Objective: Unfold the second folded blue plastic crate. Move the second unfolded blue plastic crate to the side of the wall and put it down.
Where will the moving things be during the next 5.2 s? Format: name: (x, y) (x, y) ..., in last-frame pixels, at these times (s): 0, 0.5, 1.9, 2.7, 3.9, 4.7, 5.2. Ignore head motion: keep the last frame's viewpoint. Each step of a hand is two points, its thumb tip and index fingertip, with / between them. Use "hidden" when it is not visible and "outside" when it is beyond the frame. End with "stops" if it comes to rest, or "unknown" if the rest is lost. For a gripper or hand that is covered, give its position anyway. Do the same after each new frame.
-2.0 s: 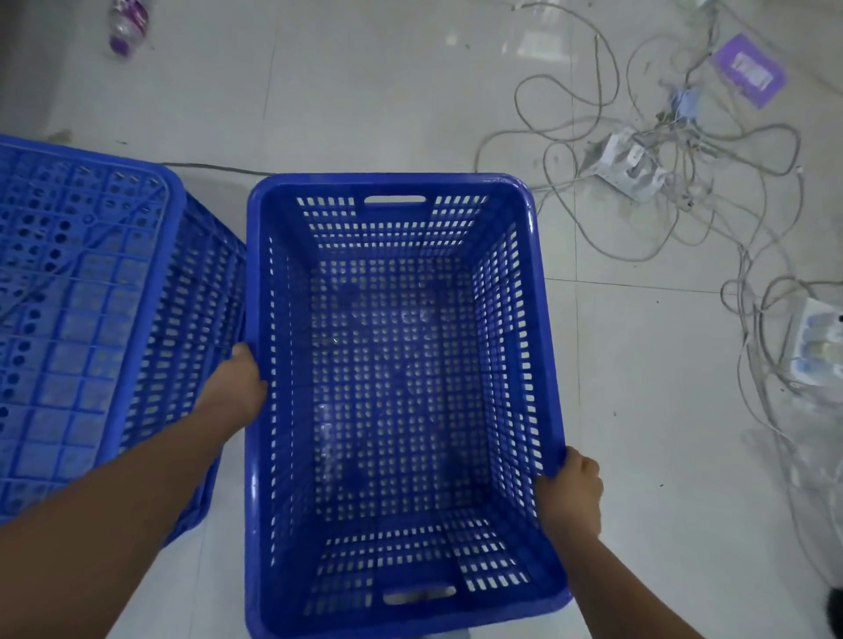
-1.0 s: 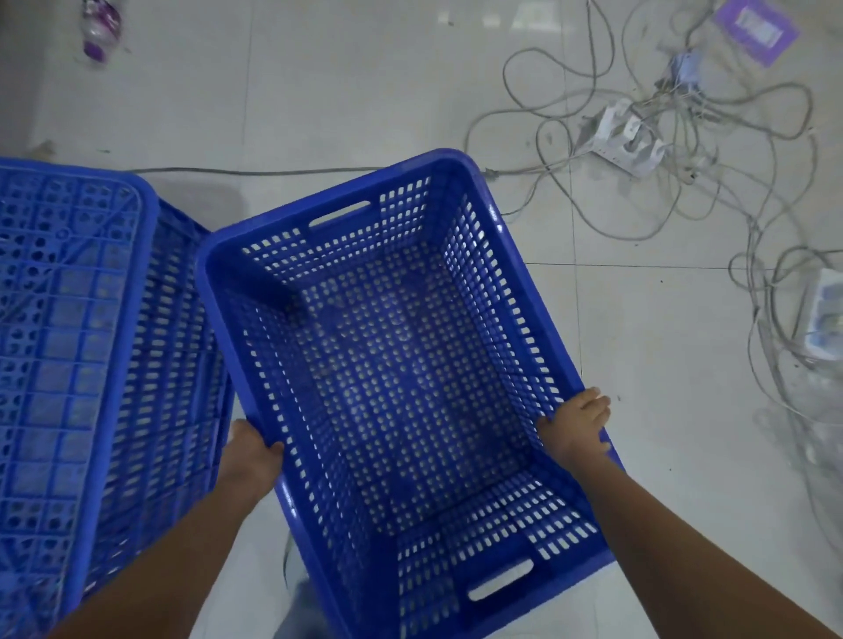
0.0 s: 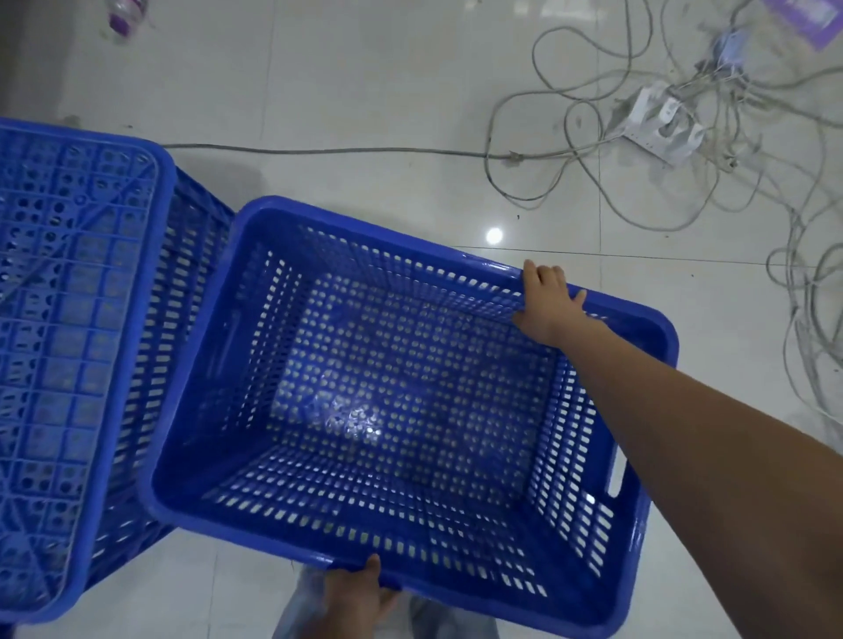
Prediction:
left hand: (379, 563)/(364, 544) (413, 565)/(394, 548) (216, 409)/(184, 407) (211, 396)/(185, 403) unknown
right hand: (515, 313)/(527, 263) (494, 284)/(487, 250) (618, 411)/(632, 398) (657, 439)/(659, 442) unknown

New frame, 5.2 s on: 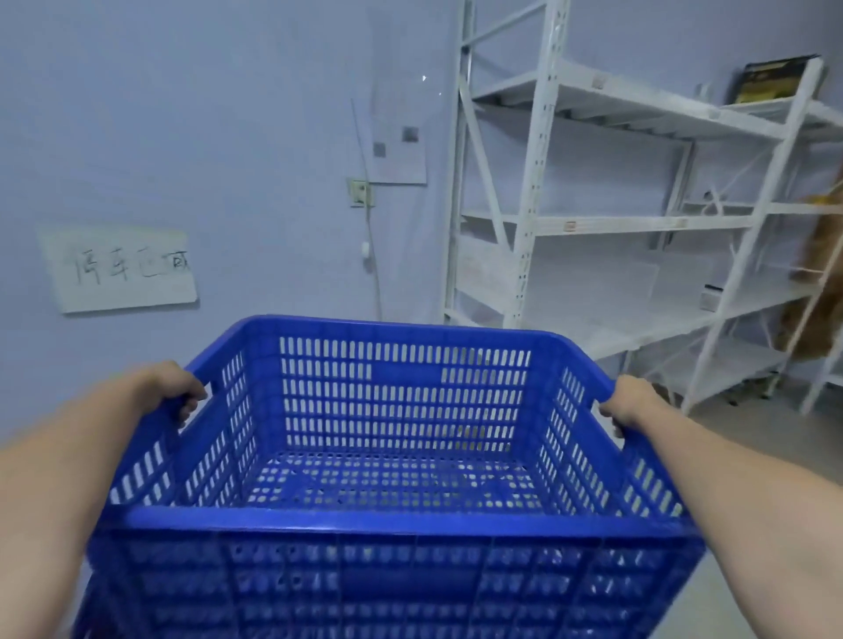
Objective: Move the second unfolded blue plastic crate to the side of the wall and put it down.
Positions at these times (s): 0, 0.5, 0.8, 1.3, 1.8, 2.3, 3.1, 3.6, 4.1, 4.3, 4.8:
dark blue perforated plastic crate: (398, 468) (239, 488) (218, 492) (214, 473) (206, 520) (212, 575) (209, 588) (215, 586) (216, 590) (215, 589) (207, 591)
left hand: (189, 402)/(186, 401) outside outside (2, 432)/(0, 434) (10, 471)/(8, 475) (31, 526)/(37, 526) (49, 553)/(39, 564) (47, 552)/(47, 549) (44, 556)/(37, 565) (48, 552)/(44, 555) (48, 553)/(32, 560)
right hand: (610, 412)/(614, 418) (393, 386)/(395, 392) (351, 378)/(355, 383) (320, 359)/(329, 364) (294, 402)/(309, 409) (291, 448)/(308, 460) (289, 467)/(296, 472) (289, 477)/(303, 474) (292, 480)/(300, 472) (295, 482)/(301, 474) (294, 483)/(303, 478)

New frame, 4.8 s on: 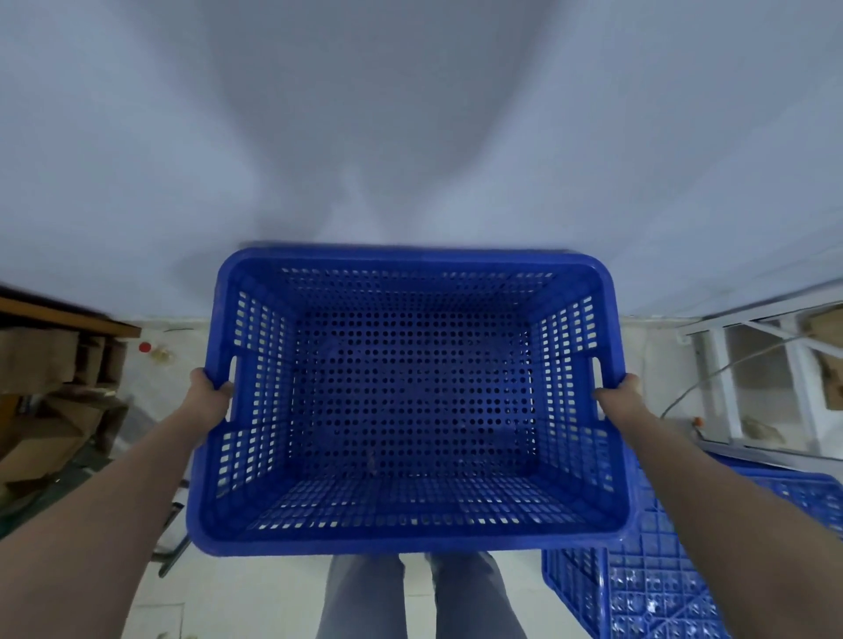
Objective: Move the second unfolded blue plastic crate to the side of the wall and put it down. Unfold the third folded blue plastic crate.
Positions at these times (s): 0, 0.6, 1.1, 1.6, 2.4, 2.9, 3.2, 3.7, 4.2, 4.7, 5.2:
dark blue perforated plastic crate: (414, 399) (663, 551) stops
blue perforated plastic crate: (685, 573) (685, 573) (685, 573) (685, 573) (685, 573) (685, 573) (685, 573) (720, 551) (706, 622) outside outside
left hand: (227, 386)/(210, 377) (279, 352)/(271, 320) (794, 302)/(762, 153) unknown
right hand: (596, 396)/(610, 386) (624, 411)/(610, 409) outside outside outside outside outside outside outside outside outside

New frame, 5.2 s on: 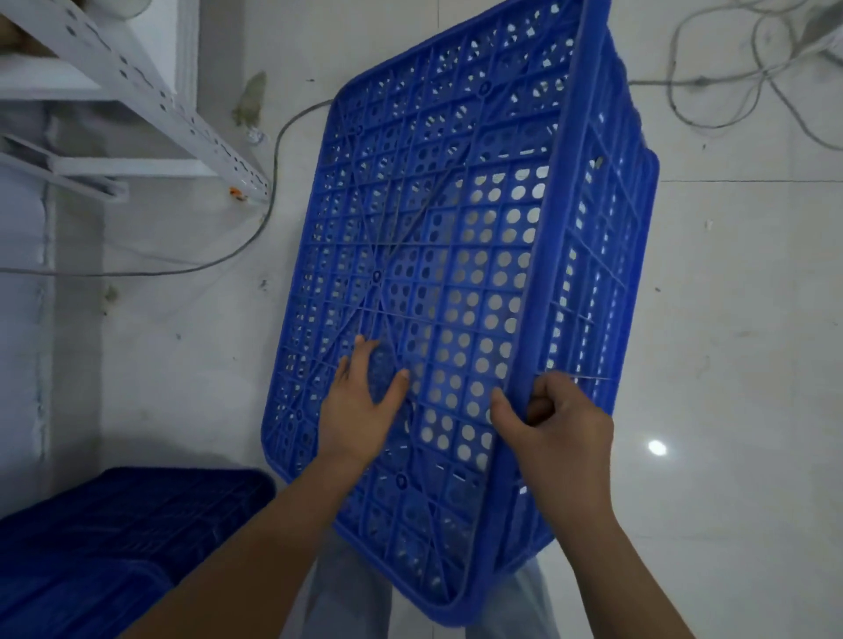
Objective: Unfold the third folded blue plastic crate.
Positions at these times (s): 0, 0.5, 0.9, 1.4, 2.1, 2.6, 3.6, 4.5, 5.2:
blue perforated plastic crate: (461, 296) (536, 297) (543, 294) (526, 298) (520, 306) (516, 302) (376, 311) (372, 312) (453, 318)
left hand: (405, 368)/(380, 333) (420, 360)/(411, 349) (431, 331)/(427, 320) (409, 331)/(408, 317) (405, 338)/(367, 316) (421, 359)/(365, 313) (306, 325)/(278, 311) (312, 364)/(284, 301) (368, 393)/(349, 340)
right hand: (493, 392)/(527, 422) (445, 382)/(475, 406) (408, 388)/(422, 382) (384, 371)/(396, 366) (672, 306)/(633, 344) (627, 329)/(623, 349) (332, 389)/(351, 371) (257, 395)/(268, 397) (339, 420)/(349, 409)

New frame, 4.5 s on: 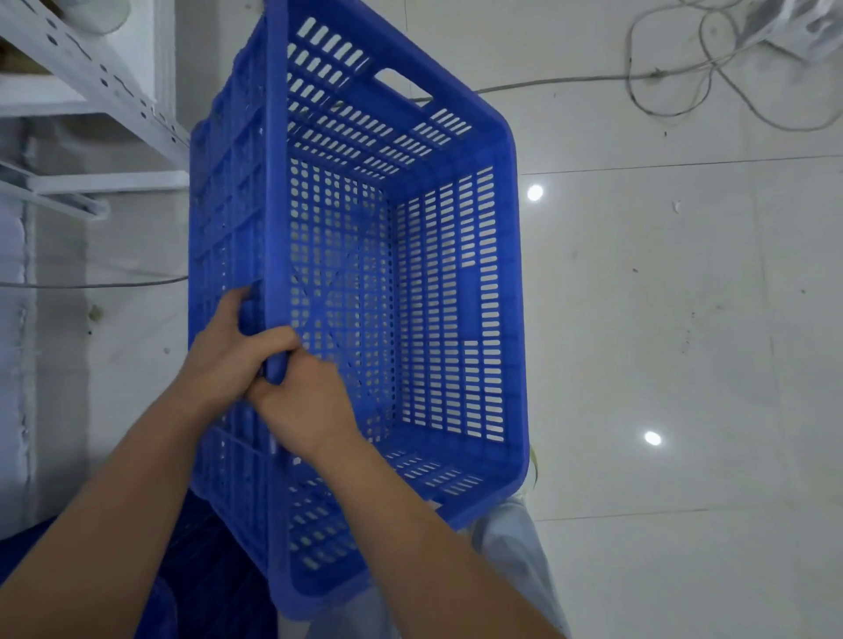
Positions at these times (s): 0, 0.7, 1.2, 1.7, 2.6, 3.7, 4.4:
blue perforated plastic crate: (358, 296) (436, 298) (490, 284) (487, 295) (486, 296) (436, 292) (436, 301)
left hand: (302, 336)/(271, 286) (360, 369)/(337, 324) (388, 326)/(393, 315) (375, 343)/(364, 341) (367, 301)/(367, 292) (373, 408)/(375, 377) (406, 438)/(403, 415)
right hand: (250, 374)/(261, 378) (333, 400)/(342, 392) (375, 362)/(377, 361) (350, 382)/(366, 374) (367, 424)/(386, 374) (486, 466)/(448, 423) (548, 445)/(498, 421)

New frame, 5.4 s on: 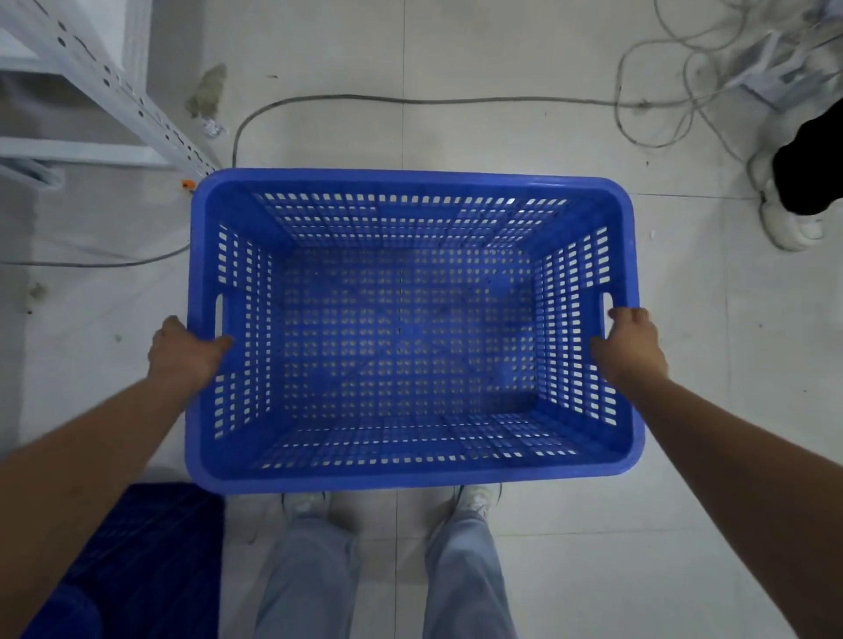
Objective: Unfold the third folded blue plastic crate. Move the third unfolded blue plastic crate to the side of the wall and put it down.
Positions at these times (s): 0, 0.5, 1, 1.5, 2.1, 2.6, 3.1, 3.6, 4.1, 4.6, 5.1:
blue perforated plastic crate: (414, 329) (416, 329) (423, 372) (436, 417) hidden hidden hidden hidden hidden hidden hidden
left hand: (234, 338)/(189, 331) (228, 319)/(214, 330) (181, 335)/(168, 361) outside unknown
right hand: (600, 337)/(614, 314) (608, 340)/(625, 343) (651, 347)/(663, 358) outside unknown

